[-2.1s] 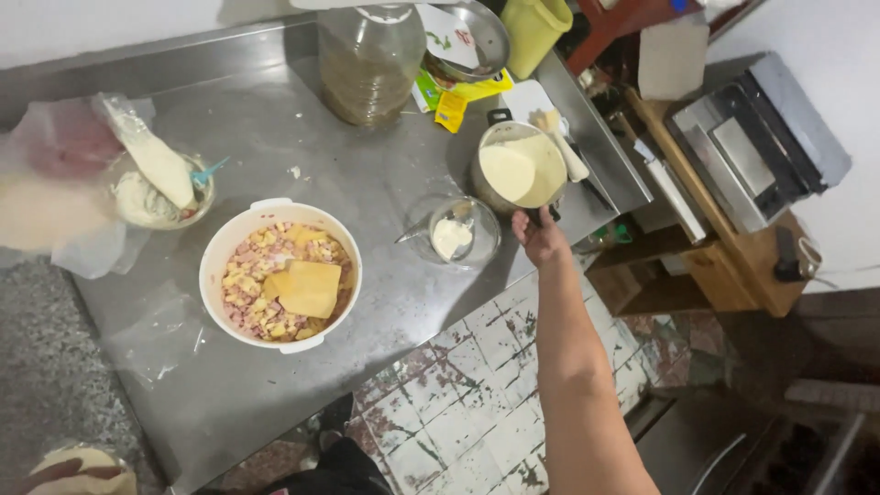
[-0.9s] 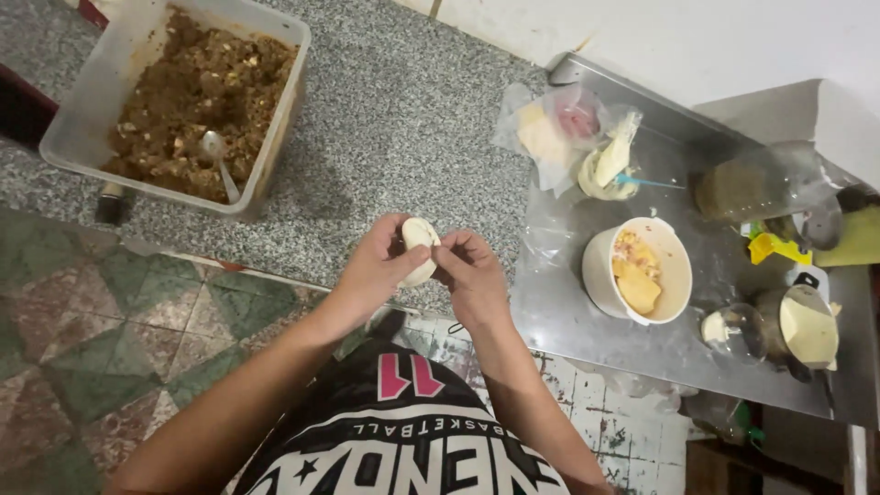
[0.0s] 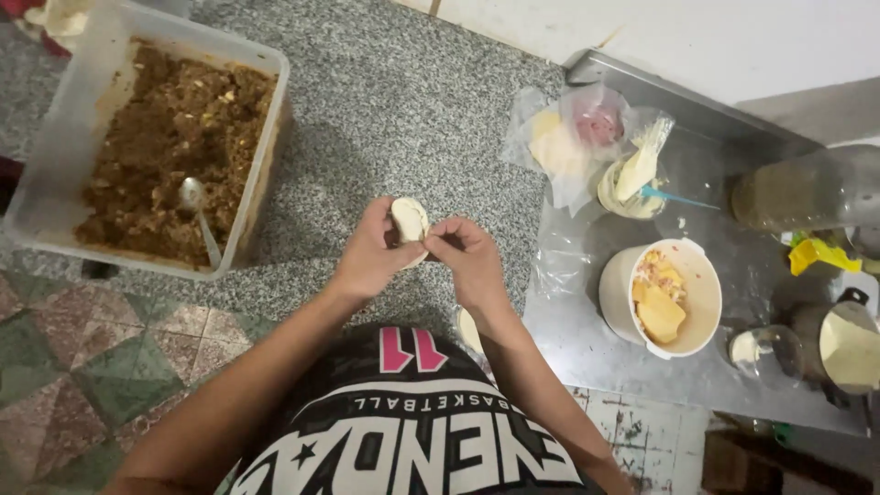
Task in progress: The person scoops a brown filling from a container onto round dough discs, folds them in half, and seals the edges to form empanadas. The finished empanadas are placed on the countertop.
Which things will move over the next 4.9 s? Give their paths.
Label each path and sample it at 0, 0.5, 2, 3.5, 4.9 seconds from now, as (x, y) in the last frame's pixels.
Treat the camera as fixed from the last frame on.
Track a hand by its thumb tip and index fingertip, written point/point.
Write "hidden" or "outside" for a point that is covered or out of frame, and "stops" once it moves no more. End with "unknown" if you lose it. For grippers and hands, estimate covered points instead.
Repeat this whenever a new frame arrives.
crimped empanada: (408, 224) (395, 215) (405, 213) (391, 188) outside
left hand: (426, 247)/(400, 204) (400, 230)/(380, 189) (414, 250)/(386, 197) (367, 175)/(367, 167) (249, 230)/(264, 206)
right hand: (428, 237)/(436, 233) (409, 223)/(415, 220) (420, 240)/(433, 239) (390, 190)/(398, 169) (438, 128)/(446, 101)

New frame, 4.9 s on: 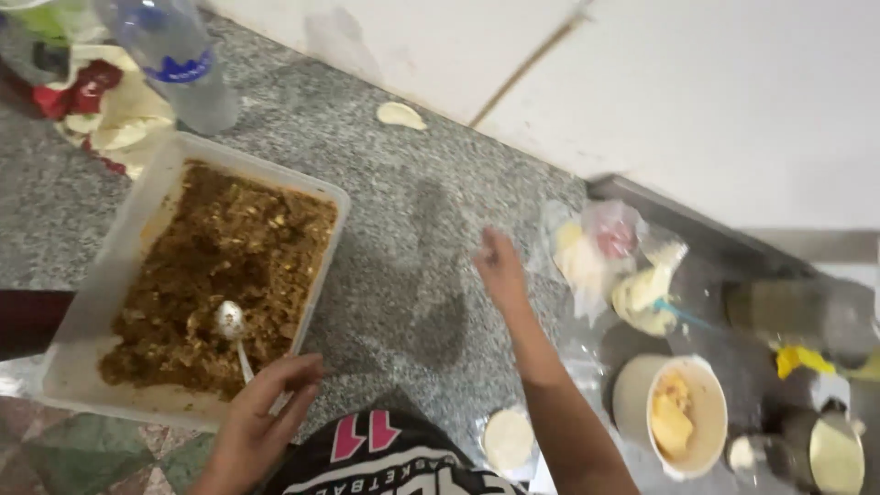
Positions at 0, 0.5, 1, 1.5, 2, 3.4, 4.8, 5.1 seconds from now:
stack of dough discs: (509, 440) (512, 442) (509, 440) (543, 418) (542, 409) (517, 392) (512, 399) (496, 423)
single empanada dough wrapper: hidden hidden hidden hidden hidden hidden (531, 426) (495, 415)
left hand: (307, 392)/(320, 359) (445, 418)/(460, 401) (476, 449)/(499, 425) (528, 451)/(533, 441) (532, 434)/(537, 427) (524, 441)/(525, 419) (521, 438)/(512, 418) (490, 411)/(481, 396)
right hand: (478, 253)/(487, 227) (518, 451)/(547, 425) (516, 435)/(515, 416) (595, 413)/(540, 393) (602, 413)/(544, 381) (548, 409)/(523, 391) (521, 441)/(521, 406) (509, 436)/(512, 413)

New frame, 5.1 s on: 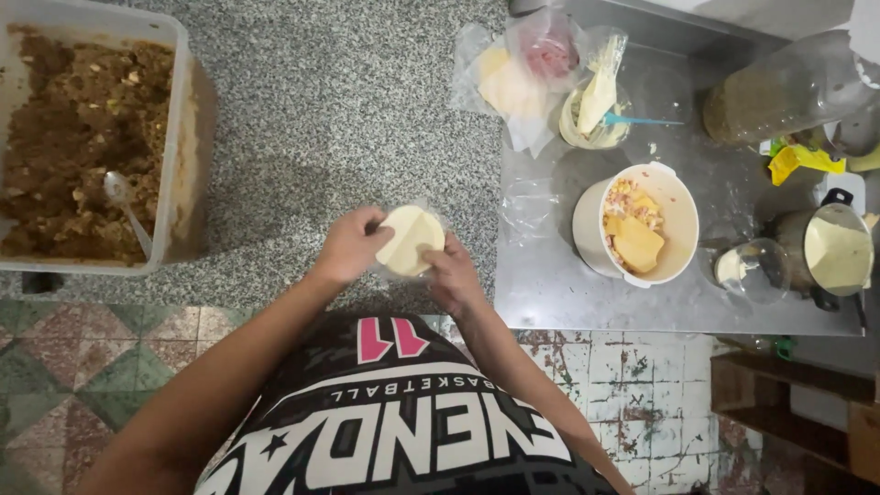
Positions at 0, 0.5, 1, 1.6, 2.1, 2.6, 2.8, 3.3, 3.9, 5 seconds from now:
stack of dough discs: (411, 247) (433, 251) stops
single empanada dough wrapper: (406, 238) (401, 218) (422, 224) (356, 226) (339, 210) (449, 233) (493, 256) (580, 314) (517, 226) (51, 190)
clear plastic separator film: hidden hidden hidden hidden (346, 248) (422, 221) (457, 226) (550, 188) hidden hidden
left hand: (394, 230)/(391, 225) (402, 227)/(402, 221) (357, 206)/(351, 200) (314, 201)/(332, 202) (356, 238)/(362, 233) (412, 209)/(416, 213) (436, 193)/(436, 200) (541, 166)/(542, 163) (524, 214)/(533, 210) outside/(44, 118)
right hand: (420, 253)/(424, 234) (435, 251)/(458, 218) (421, 220)/(429, 211) (379, 228)/(390, 215) (356, 237)/(364, 222) (470, 244)/(467, 238) (520, 261)/(516, 246) (605, 323)/(597, 306) (538, 234)/(542, 199) (1, 135)/(7, 79)

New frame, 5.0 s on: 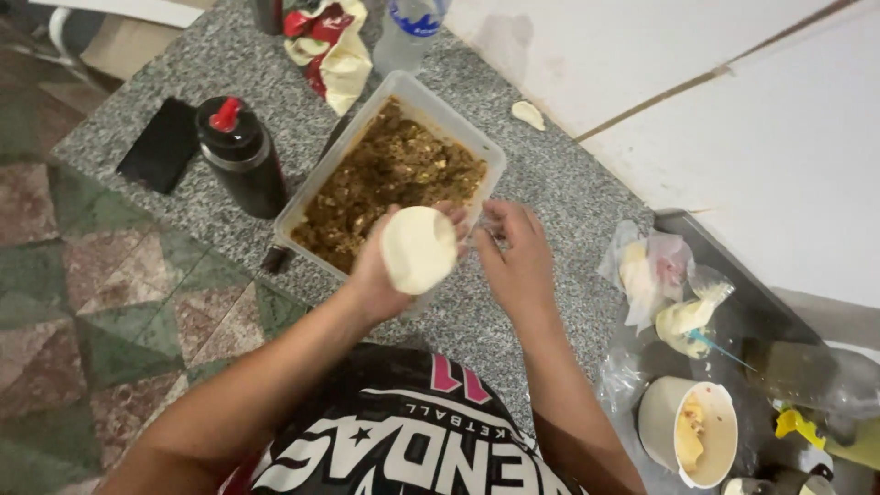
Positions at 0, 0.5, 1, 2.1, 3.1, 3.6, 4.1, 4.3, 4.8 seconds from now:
single empanada dough wrapper: (418, 249) (273, 277) (266, 281) (259, 280) (394, 182) (397, 192) (392, 179) (398, 185) (388, 190)
metal spoon: hidden (388, 239) (387, 230) (341, 255) (408, 207) (433, 189) (405, 208) (414, 193) (408, 201)
left hand: (400, 204)/(447, 205) (231, 246)/(282, 236) (223, 252)/(280, 239) (215, 259)/(258, 246) (357, 155)/(393, 157) (371, 156)/(407, 164) (360, 147)/(392, 145) (365, 153)/(407, 153) (355, 154)/(403, 161)
right hand: (467, 231)/(482, 196) (401, 279)/(411, 282) (406, 279)/(412, 286) (379, 286)/(360, 269) (442, 270)/(433, 226) (460, 259)/(449, 210) (432, 276)/(426, 235) (440, 250)/(432, 219) (434, 254)/(424, 221)

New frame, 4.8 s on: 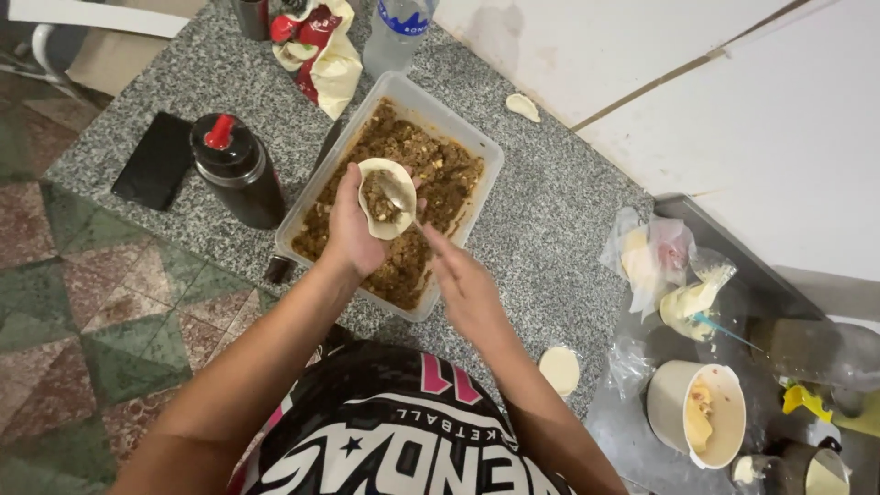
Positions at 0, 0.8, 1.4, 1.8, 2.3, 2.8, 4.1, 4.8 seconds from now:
single empanada dough wrapper: (385, 197) (378, 219) (537, 294) (595, 336) (638, 373) (621, 383) (604, 387) (600, 386)
left hand: (350, 163)/(398, 167) (345, 185)/(388, 180) (536, 276)/(535, 269) (595, 323)/(598, 309) (639, 385)/(642, 357) (623, 381)/(633, 374) (618, 389)/(610, 376) (609, 383)/(602, 380)
right hand: (435, 260)/(423, 227) (443, 261)/(442, 257) (561, 295)/(553, 302) (599, 342)/(602, 337) (629, 367)/(629, 364) (633, 383)/(624, 375) (610, 384)/(607, 384) (609, 388)/(597, 383)

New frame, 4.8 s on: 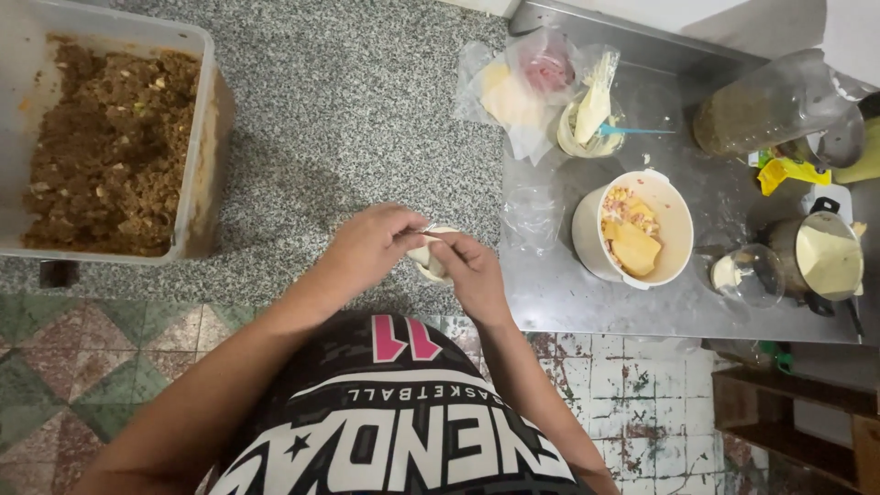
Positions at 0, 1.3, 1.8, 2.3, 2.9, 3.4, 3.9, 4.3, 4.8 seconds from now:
single empanada dough wrapper: (424, 247) (425, 251) (422, 245) (406, 262) (395, 254) (391, 255) (387, 254) (386, 256) (390, 243)
left hand: (425, 239)/(426, 239) (429, 235)/(437, 215) (429, 256)/(425, 242) (420, 258)/(417, 254) (406, 224)/(410, 230) (393, 219)/(397, 229) (393, 219)/(396, 225) (384, 217)/(387, 228) (408, 250)/(389, 230)
right hand: (433, 245)/(426, 245) (430, 234)/(428, 244) (429, 233)/(430, 216) (423, 240)/(418, 227) (406, 238)/(417, 225) (399, 240)/(410, 229) (398, 238)/(405, 231) (394, 244)/(406, 236) (406, 247)/(413, 237)

